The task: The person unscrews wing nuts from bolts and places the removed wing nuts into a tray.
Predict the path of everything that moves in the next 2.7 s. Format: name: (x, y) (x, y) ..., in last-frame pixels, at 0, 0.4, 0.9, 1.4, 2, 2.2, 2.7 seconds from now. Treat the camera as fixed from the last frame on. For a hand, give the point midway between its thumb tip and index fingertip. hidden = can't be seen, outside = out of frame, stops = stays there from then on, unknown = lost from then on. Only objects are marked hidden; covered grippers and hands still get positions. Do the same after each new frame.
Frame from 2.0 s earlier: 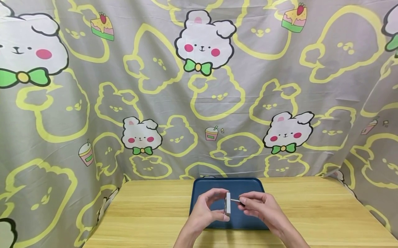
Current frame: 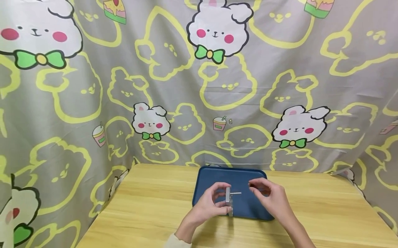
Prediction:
square metal plate with bolt: (229, 201) (239, 219) (251, 235) (239, 234) (232, 235) stops
small black wing nut: (251, 185) (256, 186) (255, 191) (253, 195) (239, 194) (236, 193) (234, 192)
left hand: (232, 199) (240, 219) (253, 235) (237, 236) (229, 239) (226, 239) (201, 227)
right hand: (251, 188) (255, 189) (254, 192) (253, 198) (239, 197) (236, 196) (233, 195)

